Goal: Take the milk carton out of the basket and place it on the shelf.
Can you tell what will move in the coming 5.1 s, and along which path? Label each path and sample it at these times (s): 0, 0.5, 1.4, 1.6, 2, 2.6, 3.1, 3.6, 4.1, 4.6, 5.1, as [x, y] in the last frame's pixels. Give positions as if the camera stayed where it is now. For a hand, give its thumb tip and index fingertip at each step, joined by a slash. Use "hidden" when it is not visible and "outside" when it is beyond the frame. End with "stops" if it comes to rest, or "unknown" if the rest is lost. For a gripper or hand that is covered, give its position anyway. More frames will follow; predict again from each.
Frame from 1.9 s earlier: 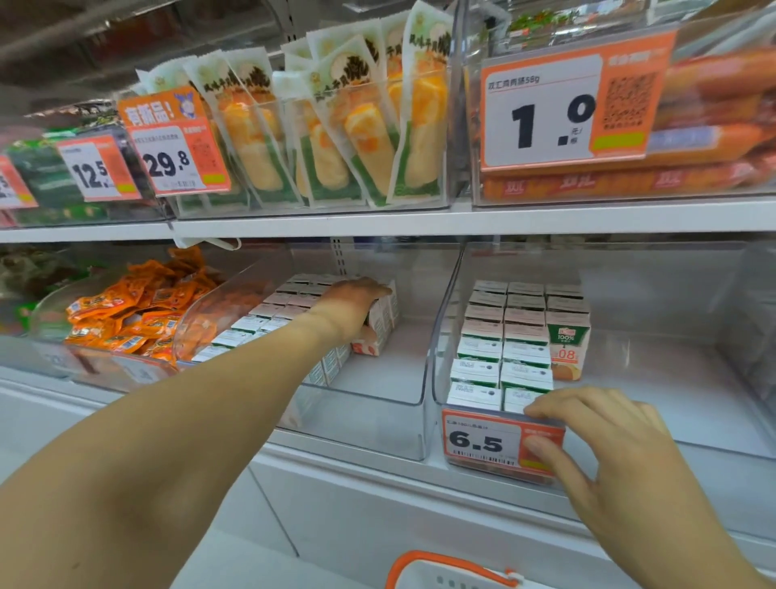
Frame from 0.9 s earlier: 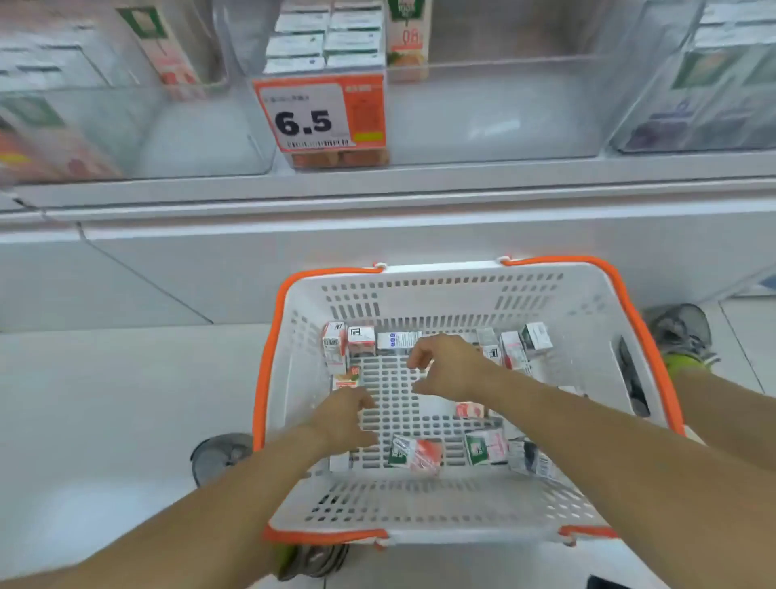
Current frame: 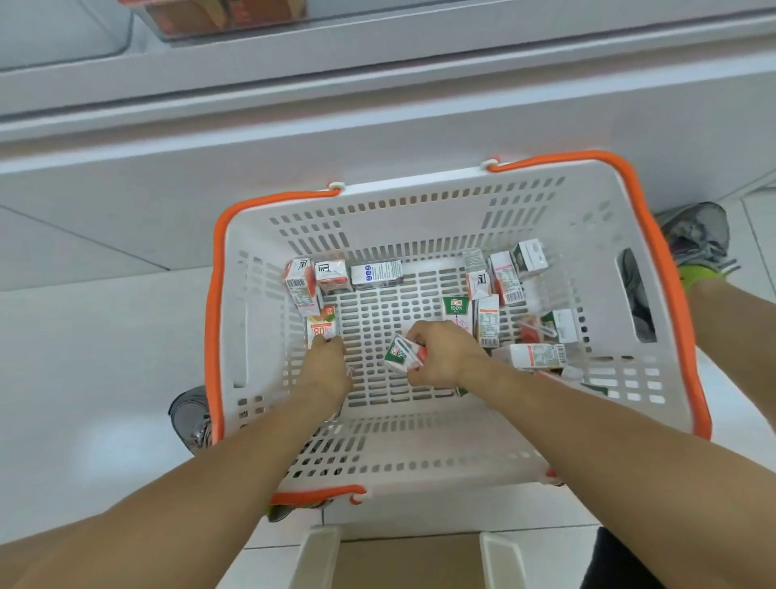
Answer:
peach juice carton: [336, 407] [338, 329] outside outside [235, 9] [254, 81] outside outside outside outside outside
peach juice carton: [405, 353] [411, 291] outside outside outside outside [306, 136] outside outside outside outside
left hand: [354, 374]/[342, 350] [330, 327]/[344, 313] outside outside/[310, 12] outside/[291, 10] outside [278, 50]/[264, 60] outside outside outside outside
right hand: [407, 379]/[407, 345] [417, 304]/[408, 264] outside outside outside outside [321, 101]/outside [55, 50]/outside [181, 30]/outside [201, 34]/outside outside

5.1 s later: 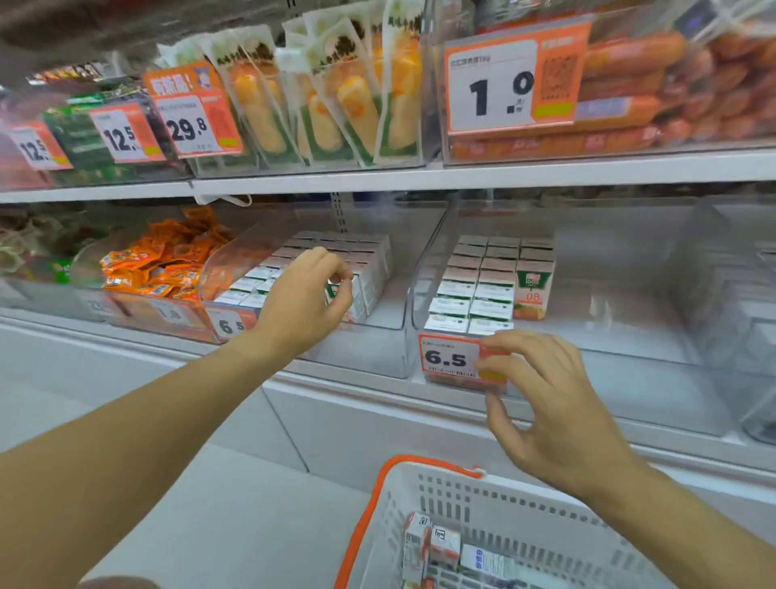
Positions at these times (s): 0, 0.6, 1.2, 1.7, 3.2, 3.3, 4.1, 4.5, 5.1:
peach juice carton: hidden outside outside outside [428, 389] [412, 379] [342, 303] [316, 268] [336, 304]
orange juice carton: hidden hidden outside outside [555, 279] [544, 278] [532, 299] stops
left hand: [346, 284]/[346, 281] outside outside outside [446, 358]/[457, 341] [430, 344]/[443, 327] [337, 281]/[341, 258] [311, 265]/[321, 237] [335, 300]/[338, 278]
right hand: [489, 397]/[477, 363] outside outside outside [547, 296]/[564, 262] [538, 294]/[549, 268] [452, 360]/[461, 332] [445, 381]/[459, 336] [444, 383]/[458, 335]

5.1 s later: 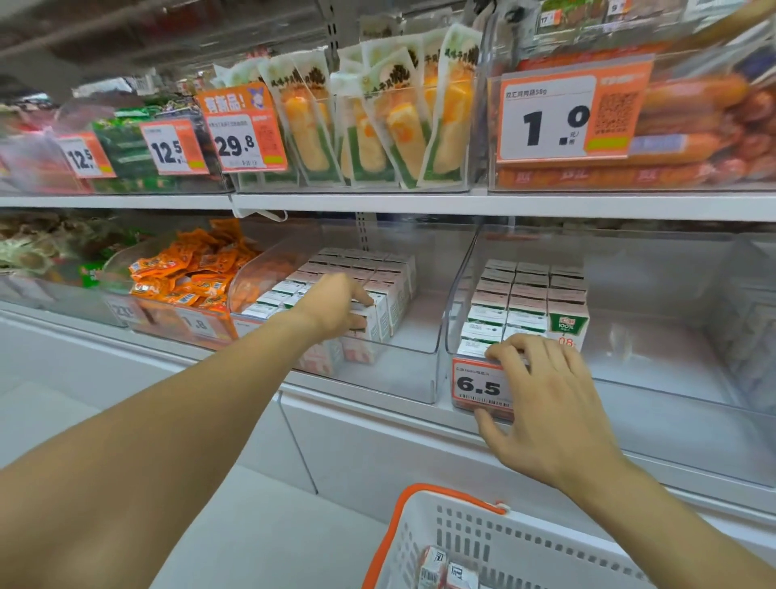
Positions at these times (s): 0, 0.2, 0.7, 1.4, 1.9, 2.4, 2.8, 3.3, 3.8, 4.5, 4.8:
peach juice carton: outside outside outside outside outside outside outside [505, 541] [478, 539] [435, 447] [375, 307]
peach juice carton: outside outside outside outside outside outside outside [564, 578] [521, 530] [435, 518] [390, 364]
left hand: [364, 322]/[367, 300] [371, 306]/[371, 297] outside outside outside outside [516, 575]/[517, 563] [553, 465]/[559, 513] [529, 515]/[535, 505] [447, 560]/[463, 451] [399, 390]/[401, 301]
right hand: [480, 416]/[494, 365] [491, 414]/[496, 360] outside outside outside outside outside/[593, 573] [566, 526]/[548, 504] [532, 540]/[510, 470] [467, 560]/[463, 414] [514, 404]/[515, 358]

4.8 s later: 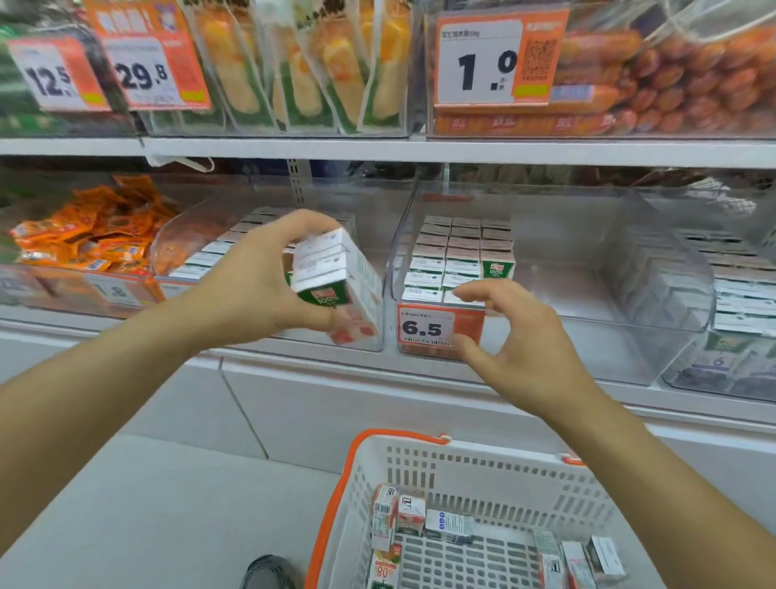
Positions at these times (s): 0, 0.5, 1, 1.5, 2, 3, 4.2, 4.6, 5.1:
peach juice carton: [323, 247] [350, 205] [365, 213] [374, 227] [388, 221] hidden hidden hidden hidden
peach juice carton: [341, 301] [356, 239] [362, 240] [364, 248] stops
orange juice carton: [384, 570] [384, 570] [384, 570] [384, 570] [384, 570] [398, 568] [452, 482] [484, 430] [483, 435]
orange juice carton: hidden hidden hidden hidden hidden outside [567, 452] [533, 389] [528, 422]
left hand: [350, 328]/[348, 243] [364, 251]/[354, 194] [363, 253]/[367, 202] [361, 249]/[367, 205] [357, 310]/[369, 304] outside [446, 473]/[453, 451] [468, 415]/[480, 387] [517, 384]/[509, 400]
right hand: [455, 337]/[455, 296] [441, 320]/[453, 282] [439, 312]/[446, 277] [439, 309]/[448, 272] [492, 395]/[493, 398] outside/[555, 583] [591, 461]/[536, 443] [538, 406]/[515, 357] [519, 429]/[514, 398]

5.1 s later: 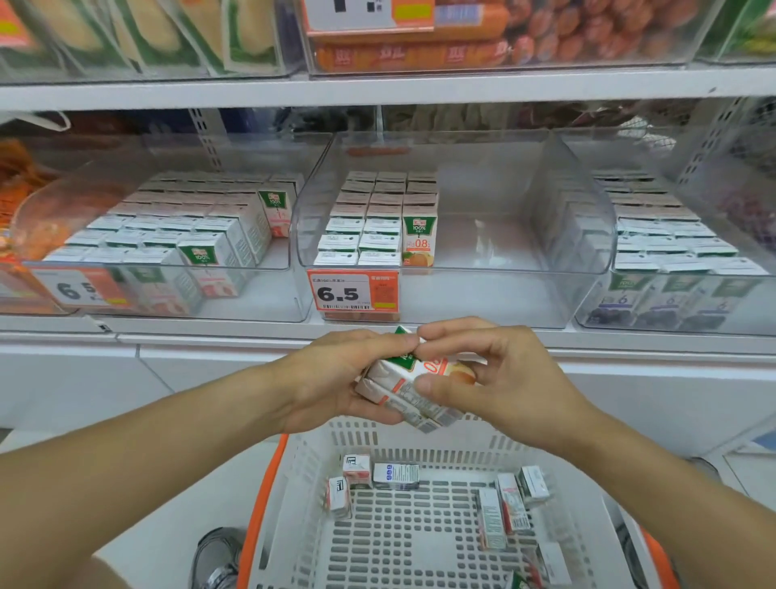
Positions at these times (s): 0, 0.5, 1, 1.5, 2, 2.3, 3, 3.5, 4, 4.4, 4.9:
orange juice carton: [394, 396] [399, 429] [434, 211] [426, 195] [420, 227] [421, 227] [421, 227] [421, 227] [421, 227] [421, 227] hidden
orange juice carton: [434, 379] [437, 425] [474, 239] [433, 233] [423, 256] [416, 265] stops
peach juice carton: [491, 519] [491, 519] [491, 519] [491, 519] [491, 519] [491, 519] [491, 519] [489, 490] [477, 481] [434, 425] [356, 308]
orange juice carton: [532, 485] [532, 485] [532, 485] [532, 485] [532, 485] [532, 485] [532, 485] [525, 485] [557, 477] [498, 417] [458, 214]
left hand: [420, 343]/[422, 358] [444, 390]/[417, 355] [379, 271]/[374, 240] [382, 299]/[373, 254] [381, 305]/[373, 251] [386, 295]/[377, 254] [507, 504]/[484, 475] [509, 517]/[486, 488] [470, 433]/[494, 459] [473, 420]/[437, 401] [385, 268]/[345, 268]
right hand: [418, 388]/[418, 357] [438, 446]/[398, 352] [449, 262]/[461, 198] [425, 256]/[429, 184] [414, 274]/[424, 219] [445, 230]/[457, 211] [537, 496]/[528, 457] [545, 496]/[537, 467] [576, 480]/[562, 452] [533, 419]/[518, 383] [476, 226]/[514, 182]

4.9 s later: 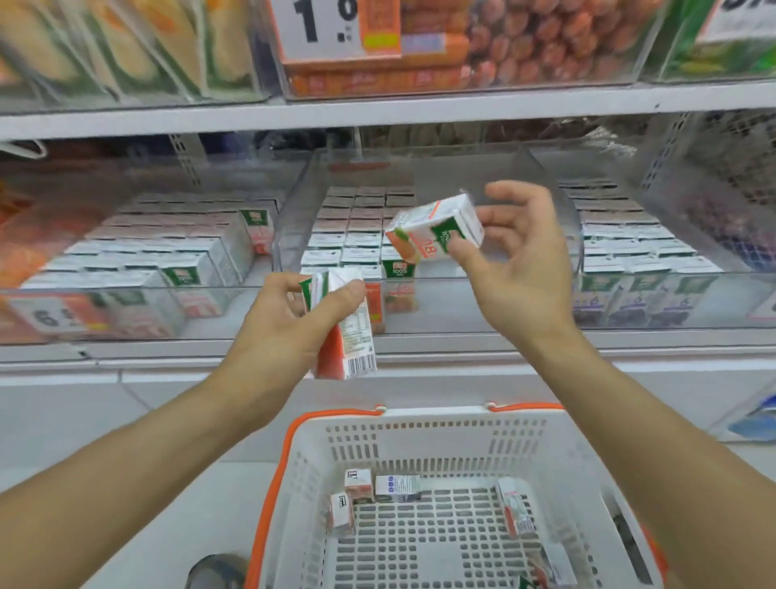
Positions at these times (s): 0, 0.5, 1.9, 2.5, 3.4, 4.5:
peach juice carton: [341, 324] [307, 305] [269, 298] [186, 288] [190, 307] [190, 307]
orange juice carton: [435, 228] [424, 260] [407, 298] stops
peach juice carton: [342, 512] [342, 512] [342, 512] [342, 512] [342, 512] [349, 539]
peach juice carton: [358, 483] [358, 483] [358, 483] [358, 483] [358, 483] [362, 508]
left hand: [368, 283]/[329, 284] [310, 289]/[301, 260] [259, 303]/[270, 261] [157, 286]/[175, 256] [335, 483]/[334, 457] [360, 529]/[341, 513]
right hand: [453, 239]/[486, 197] [428, 257]/[427, 241] [319, 347]/[311, 306] [416, 331]/[406, 296] [425, 467]/[423, 460] [362, 518]/[356, 492]

